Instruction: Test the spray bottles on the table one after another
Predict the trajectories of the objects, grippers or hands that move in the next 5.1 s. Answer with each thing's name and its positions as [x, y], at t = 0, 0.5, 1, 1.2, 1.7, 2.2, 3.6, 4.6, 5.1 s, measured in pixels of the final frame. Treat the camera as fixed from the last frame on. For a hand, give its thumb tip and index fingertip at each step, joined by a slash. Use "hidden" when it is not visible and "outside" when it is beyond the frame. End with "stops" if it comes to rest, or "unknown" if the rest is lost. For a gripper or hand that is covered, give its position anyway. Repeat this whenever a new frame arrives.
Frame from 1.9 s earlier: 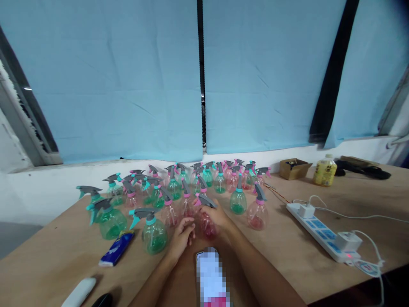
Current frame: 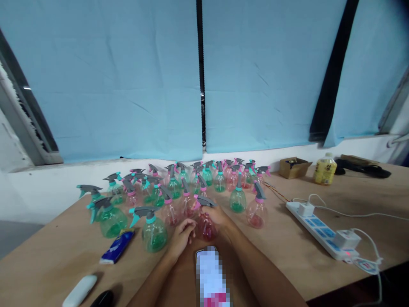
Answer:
pink spray bottle: [207, 220] [207, 219] [213, 207] [220, 203] [219, 194] [219, 191] stops
green spray bottle: [238, 197] [238, 197] [238, 197] [238, 197] [238, 197] [238, 197] [235, 198] [210, 217] [209, 219]
right hand: [203, 210]/[199, 210] [201, 210]/[197, 208] [209, 200]/[209, 193] [216, 198]/[222, 187] [216, 195]/[223, 189] [218, 199]/[223, 188] [231, 193]/[244, 184] [205, 206]/[199, 203] [204, 208]/[199, 211]

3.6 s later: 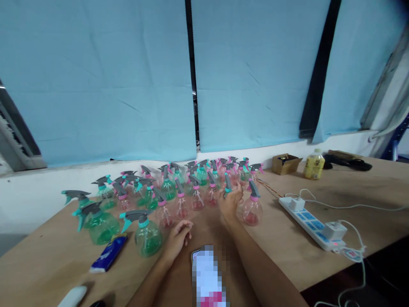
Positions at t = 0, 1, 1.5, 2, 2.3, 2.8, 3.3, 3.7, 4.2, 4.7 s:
green spray bottle: [229, 197] [204, 217] [203, 220] [203, 220] [203, 220] [203, 219] [203, 220] [205, 213] [228, 201] [227, 199]
right hand: [225, 192]/[237, 183] [199, 206]/[194, 204] [198, 209]/[193, 212] unknown

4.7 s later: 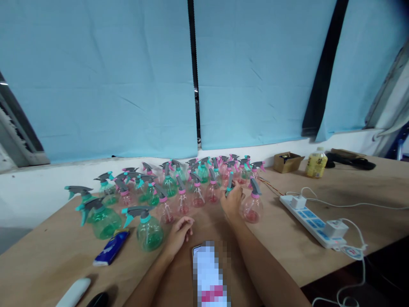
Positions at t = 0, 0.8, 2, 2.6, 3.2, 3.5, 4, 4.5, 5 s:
pink spray bottle: [253, 205] [253, 205] [252, 198] [222, 209] [212, 216] [212, 216] [212, 216] [208, 215] [207, 215]

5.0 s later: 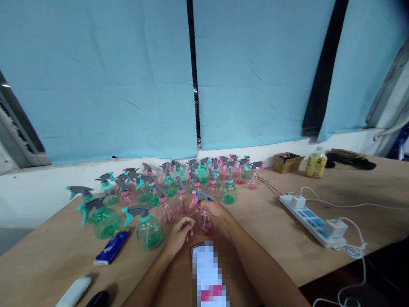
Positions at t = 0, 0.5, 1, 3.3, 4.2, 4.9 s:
pink spray bottle: [206, 215] [207, 214] [232, 201] [246, 199] stops
green spray bottle: [148, 229] [148, 229] [148, 229] [188, 222] [209, 214] [213, 217]
right hand: [201, 206]/[194, 207] [201, 203]/[195, 201] [230, 192]/[228, 187] [198, 223]/[195, 207] [205, 209]/[204, 206] [207, 208]/[202, 205]

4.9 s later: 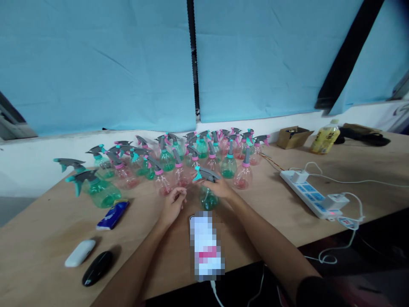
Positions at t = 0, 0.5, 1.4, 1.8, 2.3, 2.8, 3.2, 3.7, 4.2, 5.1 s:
green spray bottle: [208, 190] [206, 192] [202, 189] [202, 189] [201, 189] [200, 188] [196, 186] [183, 186] [175, 188] [147, 201]
left hand: [186, 192]/[187, 192] [185, 192]/[187, 195] [187, 194]/[189, 197] [187, 194]/[189, 197] [188, 195]/[190, 198] [187, 194]/[189, 199] [188, 195]/[190, 198] [196, 201]/[197, 205] [194, 199]/[197, 204] [175, 191]/[175, 191]
right hand: [202, 182]/[197, 179] [197, 184]/[190, 180] [194, 180]/[187, 176] [194, 180]/[186, 177] [192, 180]/[186, 177] [193, 178]/[191, 179] [195, 179]/[192, 177] [188, 183]/[183, 178] [184, 186]/[181, 181] [192, 178]/[182, 188]

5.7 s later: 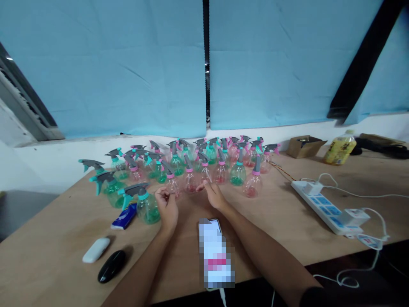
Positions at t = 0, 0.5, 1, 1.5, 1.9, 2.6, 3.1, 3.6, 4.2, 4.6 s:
pink spray bottle: [172, 182] [172, 182] [176, 186] [188, 192] [205, 195] [209, 198] stops
left hand: [174, 191]/[168, 187] [181, 189]/[164, 178] [184, 191]/[169, 179] [194, 197]/[184, 187] [203, 204]/[200, 189] [196, 196]/[197, 198] [195, 198]/[196, 203] stops
right hand: [207, 181]/[196, 190] [208, 180]/[196, 186] [206, 181]/[195, 188] [197, 191]/[193, 181] [197, 188]/[195, 183] [202, 191]/[199, 191] stops

